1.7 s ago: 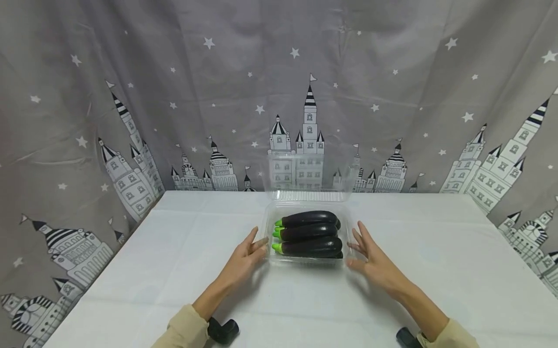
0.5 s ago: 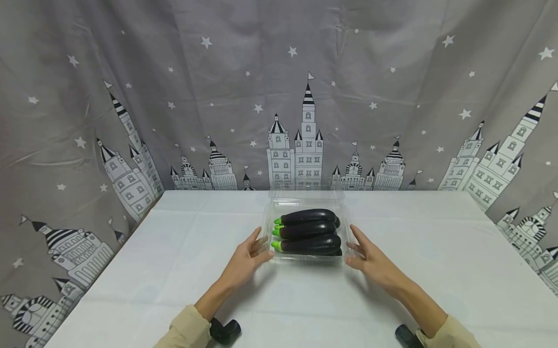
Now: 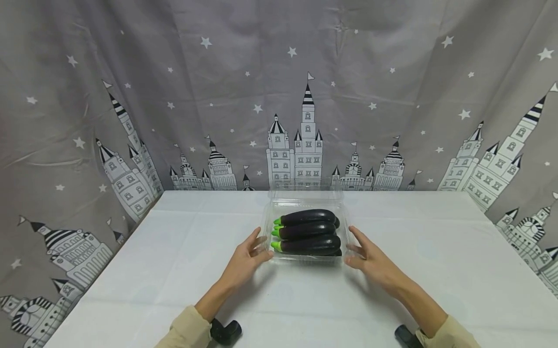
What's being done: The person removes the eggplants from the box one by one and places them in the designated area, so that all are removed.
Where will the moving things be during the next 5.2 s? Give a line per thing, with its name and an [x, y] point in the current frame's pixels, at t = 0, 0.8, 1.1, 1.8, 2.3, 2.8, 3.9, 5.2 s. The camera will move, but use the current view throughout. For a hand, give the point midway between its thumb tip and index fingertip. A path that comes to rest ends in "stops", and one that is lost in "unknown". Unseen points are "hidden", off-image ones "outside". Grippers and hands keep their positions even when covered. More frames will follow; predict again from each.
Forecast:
right hand: [336, 240] [328, 208] [315, 202] [292, 206] [292, 210] [290, 213] [294, 212] [300, 209]

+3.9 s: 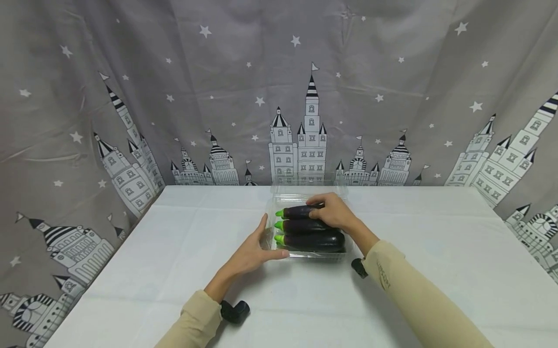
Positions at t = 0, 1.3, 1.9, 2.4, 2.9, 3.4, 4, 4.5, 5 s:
dark purple eggplant with green stem: [309, 211] [316, 208] [316, 204] [330, 197] [337, 205] [346, 208] [361, 211] [368, 222] [368, 234]
right hand: [298, 209] [304, 205] [306, 202] [317, 194] [321, 198] [331, 201] [346, 204] [353, 211] [351, 224]

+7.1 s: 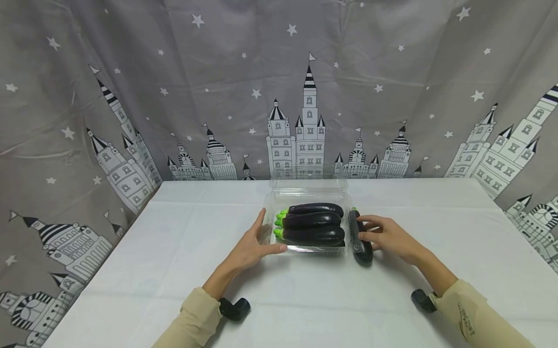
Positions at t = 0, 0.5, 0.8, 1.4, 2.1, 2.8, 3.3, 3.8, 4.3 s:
right hand: [346, 226] [348, 225] [352, 221] [352, 211] [332, 206] [310, 205] [293, 204] [288, 208] [290, 212]

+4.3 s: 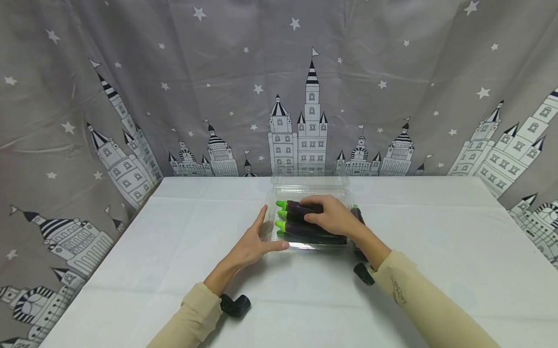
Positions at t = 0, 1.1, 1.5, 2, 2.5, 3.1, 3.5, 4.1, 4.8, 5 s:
dark purple eggplant with green stem: [310, 211] [311, 211] [317, 203] [336, 196] [348, 198] [352, 204] [357, 208] [377, 218] [381, 233] [380, 235]
right hand: [291, 210] [295, 208] [301, 202] [316, 188] [329, 189] [337, 193] [341, 197] [358, 206] [361, 221] [360, 223]

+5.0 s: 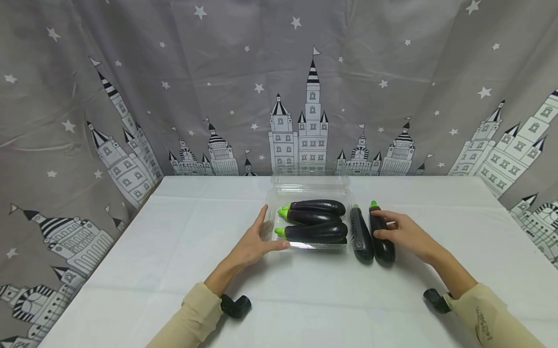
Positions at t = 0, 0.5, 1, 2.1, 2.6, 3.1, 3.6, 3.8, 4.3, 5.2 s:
right hand: [361, 223] [359, 223] [361, 224] [362, 225] [363, 219] [360, 211] [347, 213] [339, 215] [324, 221] [300, 221]

